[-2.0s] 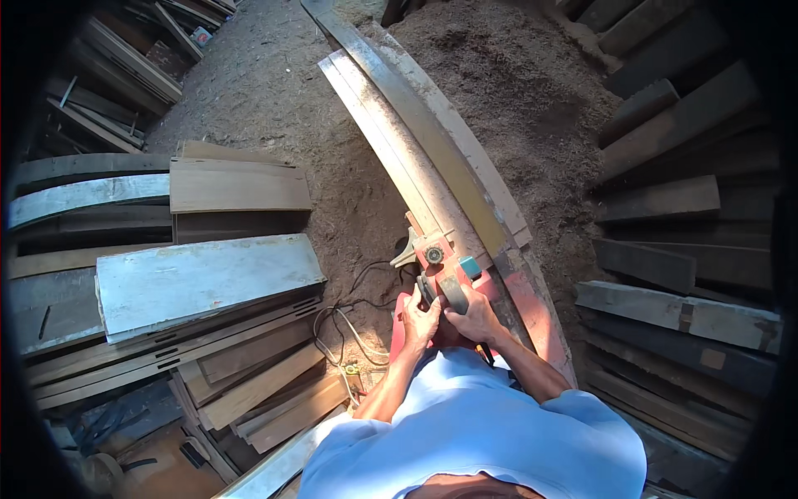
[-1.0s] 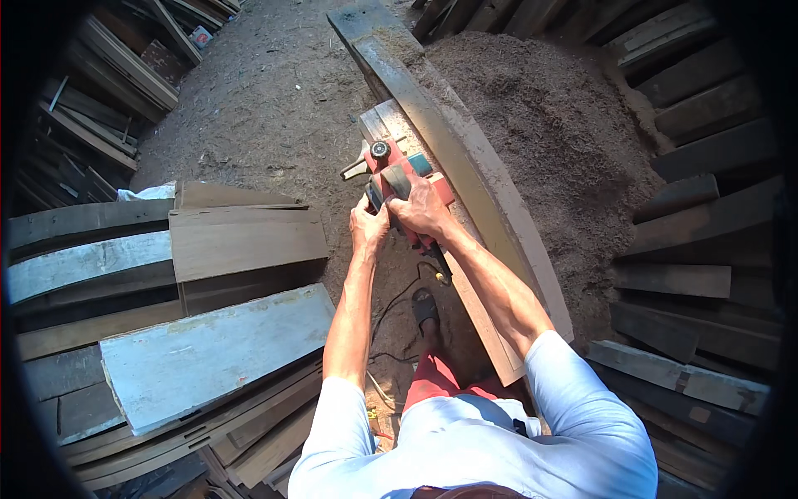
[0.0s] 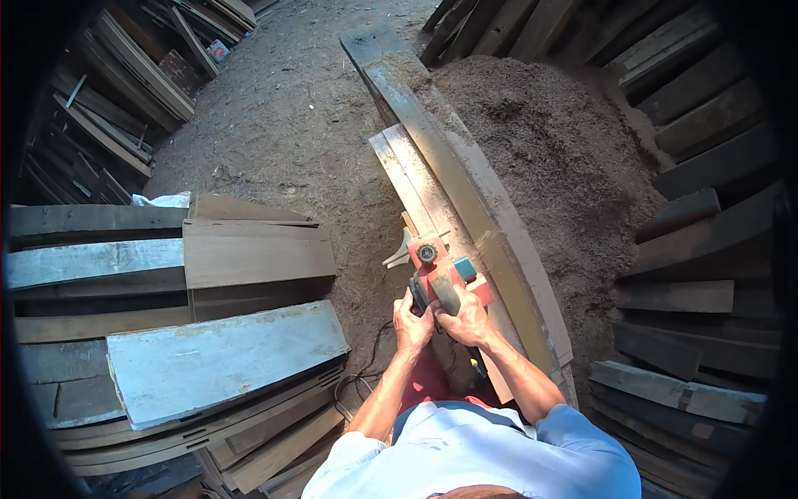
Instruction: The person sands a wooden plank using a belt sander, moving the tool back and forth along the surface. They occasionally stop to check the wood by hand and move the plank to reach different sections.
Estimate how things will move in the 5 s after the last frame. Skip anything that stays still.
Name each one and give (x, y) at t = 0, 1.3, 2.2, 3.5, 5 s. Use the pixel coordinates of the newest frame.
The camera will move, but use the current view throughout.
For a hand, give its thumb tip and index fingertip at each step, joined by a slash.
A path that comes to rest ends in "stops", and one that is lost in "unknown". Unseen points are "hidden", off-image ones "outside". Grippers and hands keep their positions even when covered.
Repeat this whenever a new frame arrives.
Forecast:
red electric planer/sander with power cord: (440, 279) (454, 311) (406, 214) (368, 142) (441, 282)
left hand: (435, 303)/(420, 286) (445, 335)/(428, 309) (398, 235)/(390, 224) (360, 160)/(359, 156) (435, 303)/(418, 289)
right hand: (438, 312)/(442, 297) (458, 347)/(455, 332) (401, 236)/(409, 225) (359, 156)/(362, 153) (440, 310)/(442, 296)

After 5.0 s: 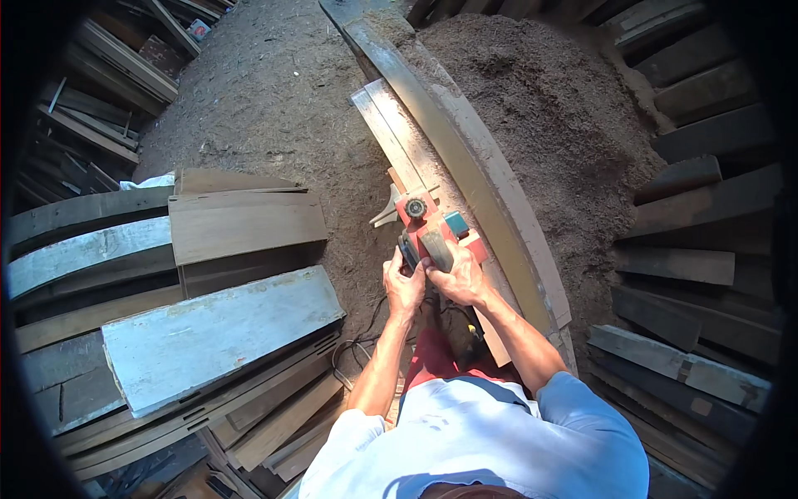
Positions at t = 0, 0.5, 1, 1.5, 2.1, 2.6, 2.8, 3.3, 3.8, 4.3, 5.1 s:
red electric planer/sander with power cord: (431, 238) (379, 145) (439, 249) (489, 354) (427, 223) (440, 255) (472, 315) (484, 344) (439, 253) (483, 331) (475, 323)
left hand: (426, 260)/(409, 246) (374, 157)/(370, 153) (432, 267)/(419, 257) (484, 372)/(463, 355) (419, 239)/(411, 228) (433, 271)/(425, 259) (462, 331)/(449, 313) (477, 360)/(461, 343) (430, 265)/(424, 254) (474, 347)/(452, 328) (469, 340)/(445, 321)
right hand: (431, 267)/(432, 252) (376, 162)/(376, 157) (438, 278)/(441, 265) (492, 386)/(495, 373) (426, 252)/(428, 241) (439, 284)/(443, 268) (471, 346)/(475, 329) (484, 376)/(487, 363) (439, 287)/(443, 273) (484, 365)/(486, 348) (477, 358)/(476, 343)

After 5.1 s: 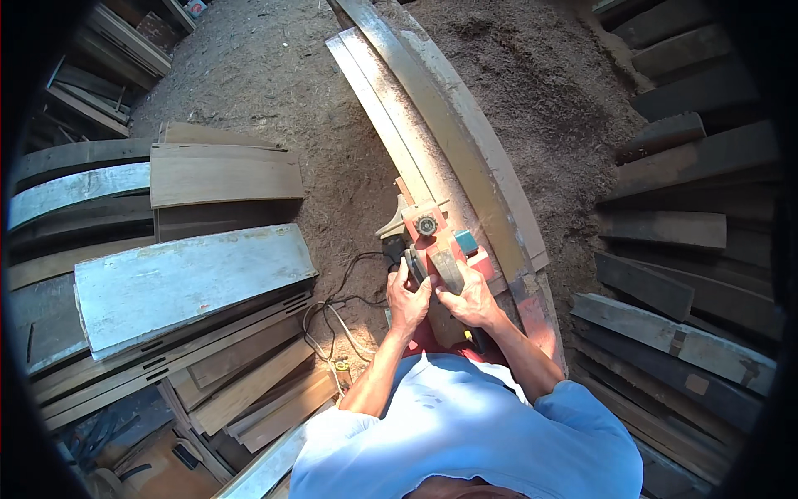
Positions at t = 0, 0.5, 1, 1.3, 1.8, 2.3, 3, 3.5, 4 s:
red electric planer/sander with power cord: (440, 256) (406, 186) (377, 132) (357, 95) (325, 41) (319, 103) (485, 243) (503, 287) (444, 302)
left hand: (435, 279)/(410, 257) (403, 212)/(382, 198) (373, 155)/(361, 145) (353, 113)/(346, 108) (320, 53)/(320, 54) (291, 198)/(290, 201) (408, 310)/(396, 304) (445, 363)/(448, 354) (276, 359)/(282, 359)
right hand: (441, 291)/(440, 275) (403, 215)/(407, 200) (370, 151)/(377, 142) (349, 108)/(358, 103) (313, 43)/(319, 41) (316, 122)/(320, 114) (481, 274)/(481, 248) (524, 299)/(522, 276) (461, 324)/(465, 294)

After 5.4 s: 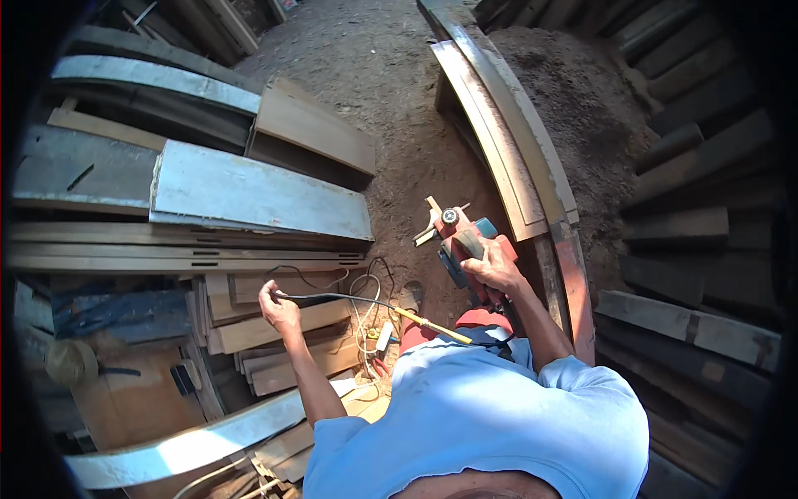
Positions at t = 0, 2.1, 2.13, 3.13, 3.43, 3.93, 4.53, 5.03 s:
red electric planer/sander with power cord: (468, 247) (479, 297) (480, 296) (490, 299) (488, 298) (482, 296) (473, 287) (498, 261)
left hand: (274, 293)/(270, 282) (506, 212)/(512, 215) (506, 213)/(512, 216) (506, 230)/(500, 213) (508, 221)/(508, 215) (501, 214)/(513, 212) (439, 275)/(434, 263) (484, 283)/(473, 265)
right hand: (466, 266)/(461, 250) (470, 307)/(476, 301) (471, 306)/(477, 300) (482, 307)/(485, 306) (479, 304)/(485, 298) (473, 303)/(480, 300) (463, 304)/(469, 294) (493, 283)/(498, 268)

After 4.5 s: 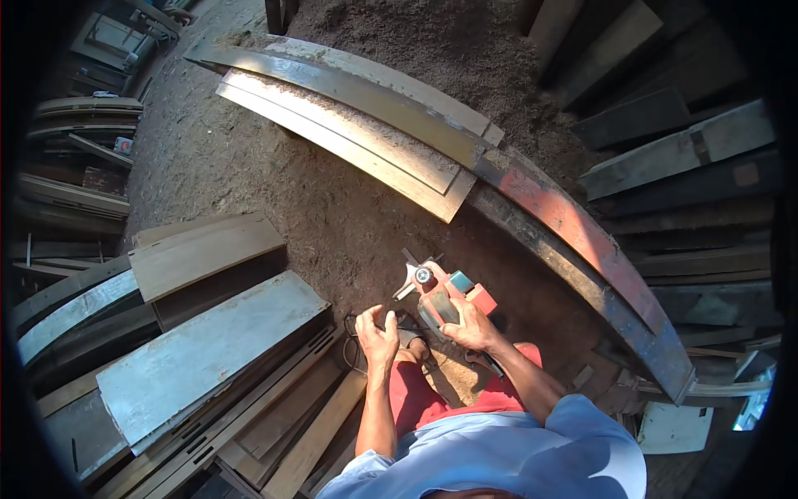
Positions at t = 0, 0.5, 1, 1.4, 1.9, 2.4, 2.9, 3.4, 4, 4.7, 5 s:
red electric planer/sander with power cord: (443, 299) (441, 262) (462, 243) (426, 217) (367, 180) (350, 165) (464, 241) (424, 215) (367, 176) (318, 149) (304, 142)
left hand: (397, 314)/(384, 306) (447, 296)/(421, 283) (476, 277)/(440, 261) (440, 249)/(414, 241) (379, 212)/(365, 204) (354, 194)/(347, 191) (470, 267)/(437, 256) (432, 244)/(405, 235) (376, 205)/(356, 198) (327, 172)/(315, 174) (313, 165)/(301, 166)
right hand: (445, 327)/(444, 308) (450, 303)/(446, 275) (478, 272)/(471, 252) (439, 246)/(440, 231) (376, 200)/(376, 186) (351, 189)/(351, 179) (475, 272)/(474, 257) (435, 244)/(437, 229) (376, 201)/(375, 186) (313, 166)/(321, 155) (300, 157)/(304, 146)

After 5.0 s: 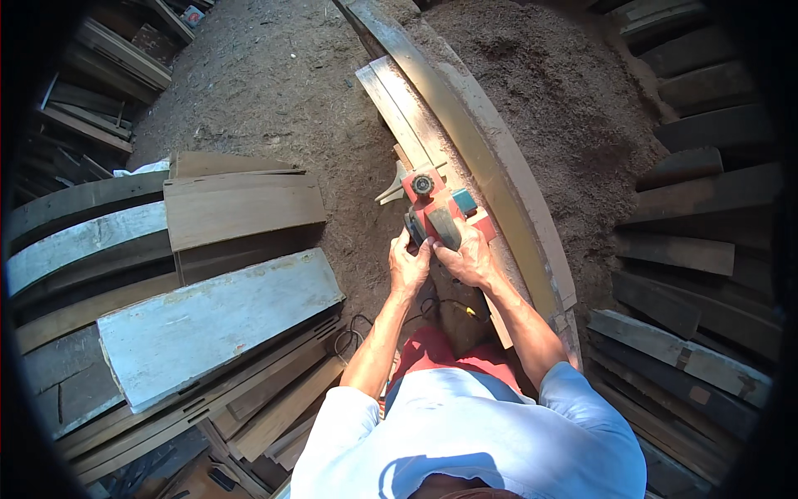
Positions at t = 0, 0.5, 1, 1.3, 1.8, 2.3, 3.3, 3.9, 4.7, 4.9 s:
red electric planer/sander with power cord: (438, 216) (418, 182) (393, 138) (374, 113) (344, 80) (362, 209) (438, 304) (496, 346) (492, 333) (489, 324)
left hand: (433, 239)/(416, 223) (411, 207)/(403, 194) (387, 165)/(379, 156) (365, 136)/(362, 130) (334, 106)/(336, 103) (357, 233)/(354, 225) (427, 320)/(420, 302) (486, 361)/(474, 344) (486, 348)/(473, 328) (482, 340)/(470, 321)
right hand: (436, 245)/(441, 228) (414, 206)/(423, 192) (384, 158)/(396, 149) (363, 128)/(373, 119) (328, 98)/(342, 93) (352, 228)/(360, 212) (432, 338)/(440, 317) (494, 378)/(500, 359) (494, 363)/(496, 352) (489, 355)/(492, 342)

